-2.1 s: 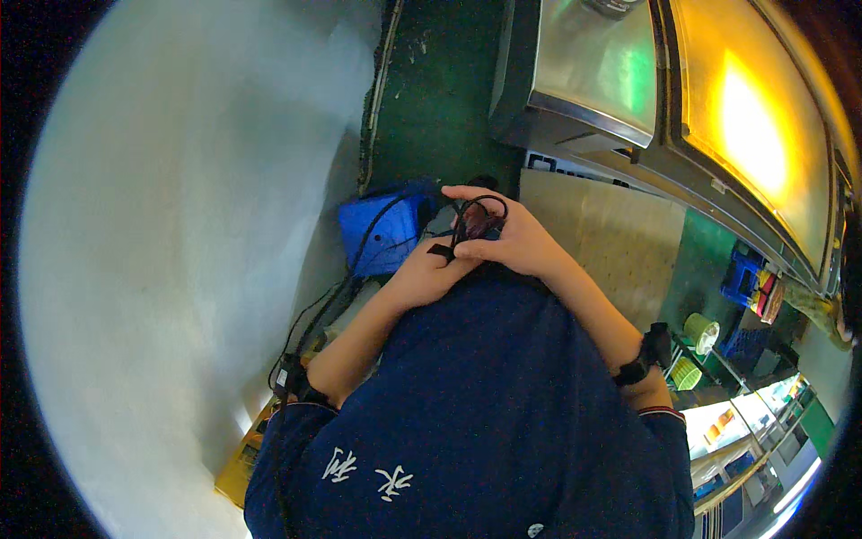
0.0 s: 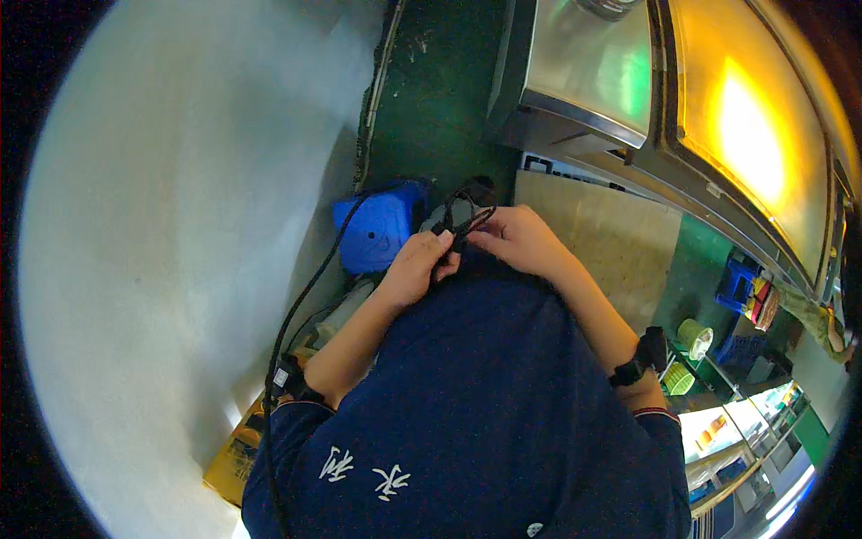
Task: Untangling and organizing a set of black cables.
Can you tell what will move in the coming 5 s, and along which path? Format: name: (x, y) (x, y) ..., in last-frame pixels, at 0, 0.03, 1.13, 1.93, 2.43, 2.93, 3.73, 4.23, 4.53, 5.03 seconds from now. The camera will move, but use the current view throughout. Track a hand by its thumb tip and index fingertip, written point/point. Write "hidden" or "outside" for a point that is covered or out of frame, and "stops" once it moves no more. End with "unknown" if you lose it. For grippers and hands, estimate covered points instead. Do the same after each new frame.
black cable bundle: (458, 232) (458, 232) (469, 230) (468, 216) (473, 230) (479, 232) (490, 241) (497, 246) (493, 249) (490, 245)
left hand: (445, 227)/(445, 265) (447, 230)/(446, 267) (464, 242)/(465, 272) (477, 238)/(477, 253) (489, 249)/(483, 254) (495, 250)/(492, 245) (499, 261)/(491, 242) (489, 248)/(486, 260) (487, 245)/(475, 262) (485, 234)/(482, 254)
right hand: (473, 236)/(476, 229) (472, 236)/(473, 228) (471, 234)/(457, 222) (487, 210)/(482, 197) (486, 230)/(484, 199) (498, 235)/(488, 218) (496, 225)/(500, 213) (511, 262)/(510, 237) (509, 265)/(509, 250) (501, 257)/(507, 239)

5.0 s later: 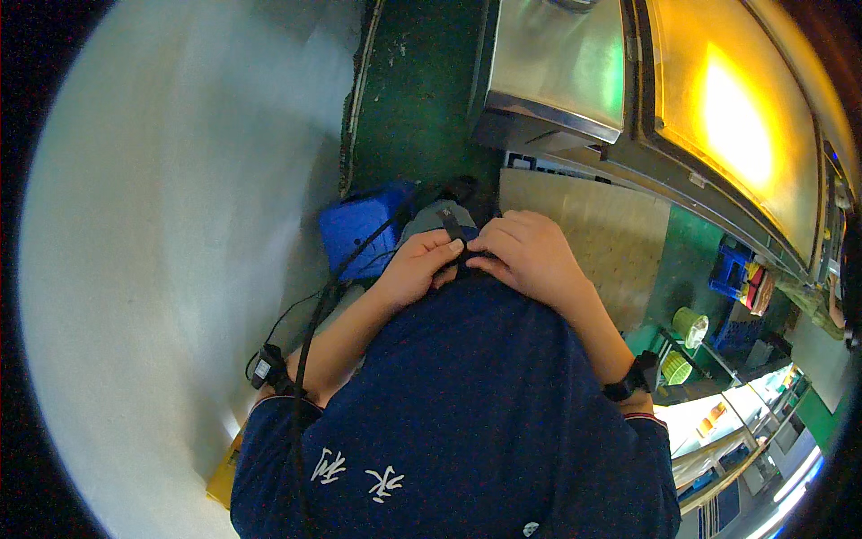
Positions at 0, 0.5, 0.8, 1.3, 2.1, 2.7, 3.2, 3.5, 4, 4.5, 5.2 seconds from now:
black cable bundle: (465, 253) (470, 238) (460, 248) (454, 247) (456, 230) (460, 231) (465, 231) (467, 224) (455, 220) (461, 223) (470, 225)
left hand: (460, 243)/(458, 262) (467, 246)/(465, 258) (458, 240)/(468, 244) (453, 245)/(468, 245) (453, 234)/(461, 234) (444, 240)/(450, 238) (450, 227)/(452, 233) (454, 238)/(451, 235) (443, 239)/(448, 231) (447, 238)/(463, 241) (460, 246)/(466, 246)
right hand: (476, 266)/(481, 247) (476, 238)/(467, 222) (475, 245)/(467, 237) (482, 256)/(472, 249) (490, 271)/(481, 261) (464, 257)/(464, 240) (468, 255)/(467, 242) (469, 248)/(470, 229) (459, 247)/(461, 234) (467, 246)/(466, 234) (477, 260)/(487, 251)

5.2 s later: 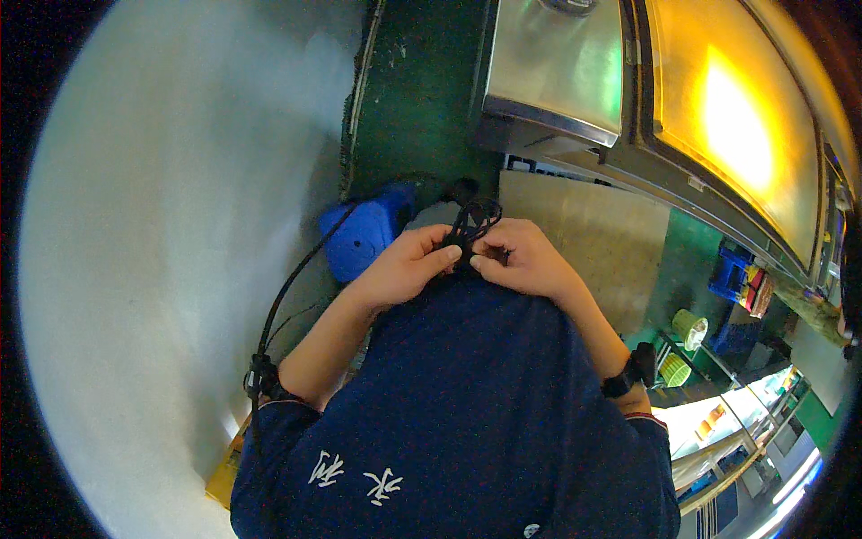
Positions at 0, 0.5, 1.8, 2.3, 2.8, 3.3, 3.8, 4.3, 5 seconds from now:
black cable bundle: (467, 230) (473, 230) (457, 236) (470, 255) (475, 255) (470, 251) (473, 238) (483, 239) (479, 242)
left hand: (457, 251)/(463, 251) (469, 254)/(476, 248) (465, 252)/(471, 251) (469, 278)/(473, 279) (465, 277)/(482, 275) (463, 268)/(482, 263) (464, 253)/(488, 229) (472, 252)/(475, 235) (465, 252)/(472, 249)
right hand: (474, 265)/(485, 256) (486, 266)/(491, 257) (499, 281)/(508, 272) (504, 278)/(511, 271) (499, 263)/(502, 255) (495, 257)/(495, 247) (487, 246)/(483, 235) (474, 240)/(474, 219) (528, 247)/(525, 221)

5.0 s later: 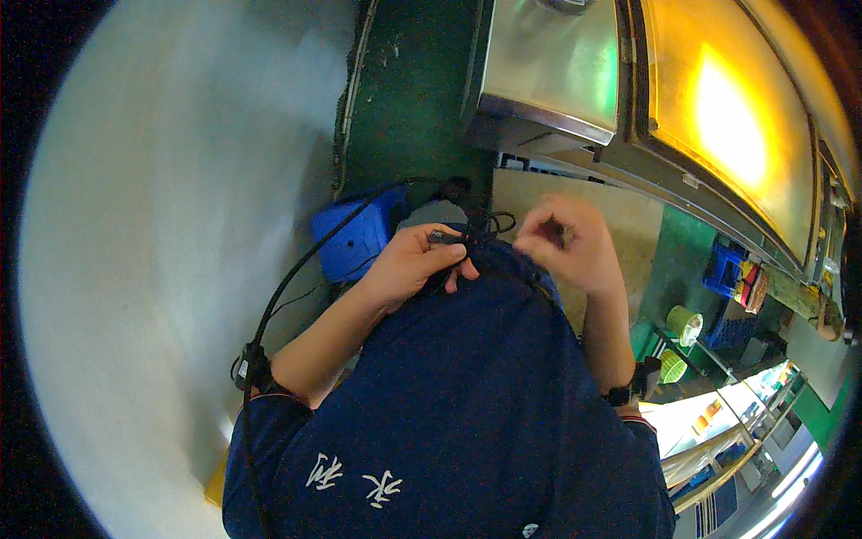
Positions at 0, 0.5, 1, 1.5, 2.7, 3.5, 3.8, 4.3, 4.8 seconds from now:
black cable bundle: (475, 240) (468, 254) (468, 258) (473, 241) (471, 224) (465, 226) (465, 221) (469, 232) (471, 236)
left hand: (462, 249)/(468, 247) (464, 270)/(470, 263) (473, 266)/(483, 258) (471, 261)/(480, 249) (459, 243)/(464, 216) (451, 239)/(455, 212) (447, 237)/(450, 209) (455, 250)/(463, 229) (459, 246)/(470, 239)
right hand: (524, 244)/(521, 218) (467, 247)/(464, 238) (466, 243)/(462, 237) (492, 256)/(487, 249) (471, 243)/(473, 252) (460, 258)/(472, 256) (464, 245)/(471, 245) (477, 253)/(485, 247) (483, 256)/(486, 250)

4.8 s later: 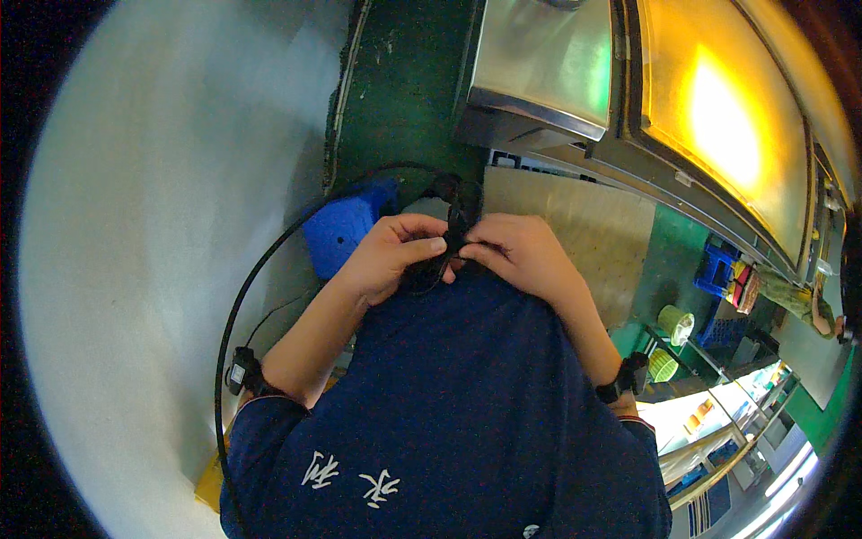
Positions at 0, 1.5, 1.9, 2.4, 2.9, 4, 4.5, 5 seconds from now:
black cable bundle: (457, 233) (384, 160) (384, 149) (371, 157) (323, 165) (359, 221) (255, 247) (259, 287)
left hand: (444, 243)/(456, 236) (364, 173)/(369, 169) (369, 172)/(367, 158) (367, 187)/(380, 188) (333, 165)/(340, 174) (371, 233)/(379, 229) (265, 239)/(254, 247) (181, 331)/(173, 282)
right hand: (468, 254)/(473, 247) (382, 182)/(394, 182) (386, 172)/(396, 172) (371, 178)/(388, 173) (410, 168)/(411, 157) (498, 233)/(496, 226) (509, 238)/(505, 234) (536, 238)/(533, 235)

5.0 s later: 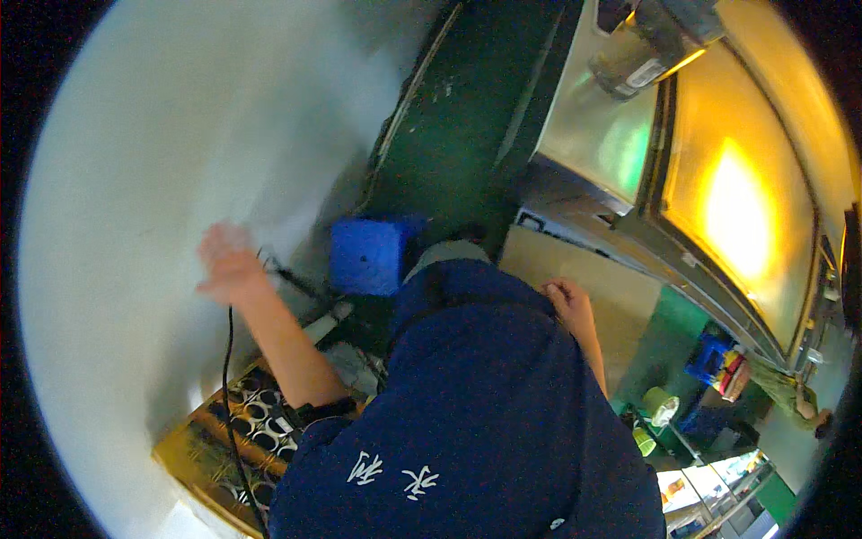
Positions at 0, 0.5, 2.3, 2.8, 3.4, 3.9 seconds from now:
right hand: (548, 291)/(545, 288) (644, 273)/(637, 265) (777, 376)/(778, 360) (573, 344)/(593, 287) (517, 164)/(525, 139) (591, 239)/(592, 225)

